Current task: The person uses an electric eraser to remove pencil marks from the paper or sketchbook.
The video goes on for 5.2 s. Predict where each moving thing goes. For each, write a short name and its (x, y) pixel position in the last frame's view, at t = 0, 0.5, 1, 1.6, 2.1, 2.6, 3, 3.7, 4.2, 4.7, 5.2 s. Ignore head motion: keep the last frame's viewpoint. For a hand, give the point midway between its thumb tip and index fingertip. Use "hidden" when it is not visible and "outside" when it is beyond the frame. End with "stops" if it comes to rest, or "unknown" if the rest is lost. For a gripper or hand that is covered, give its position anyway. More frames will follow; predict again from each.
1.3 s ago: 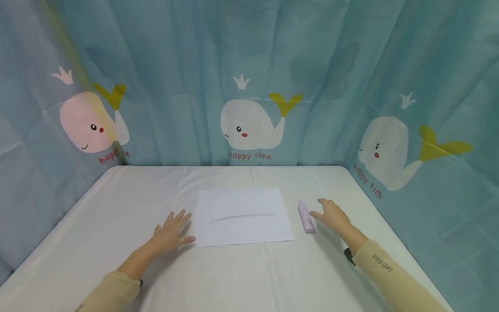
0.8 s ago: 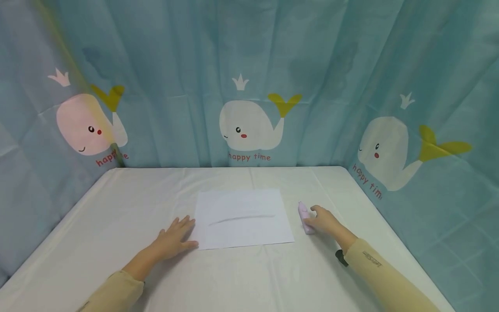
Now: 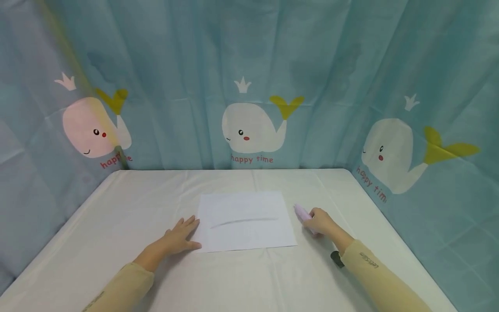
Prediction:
lilac electric eraser: (305, 218) (304, 200) (301, 207) (295, 205) stops
right hand: (304, 224) (308, 197) (296, 200) (283, 205) (280, 210) stops

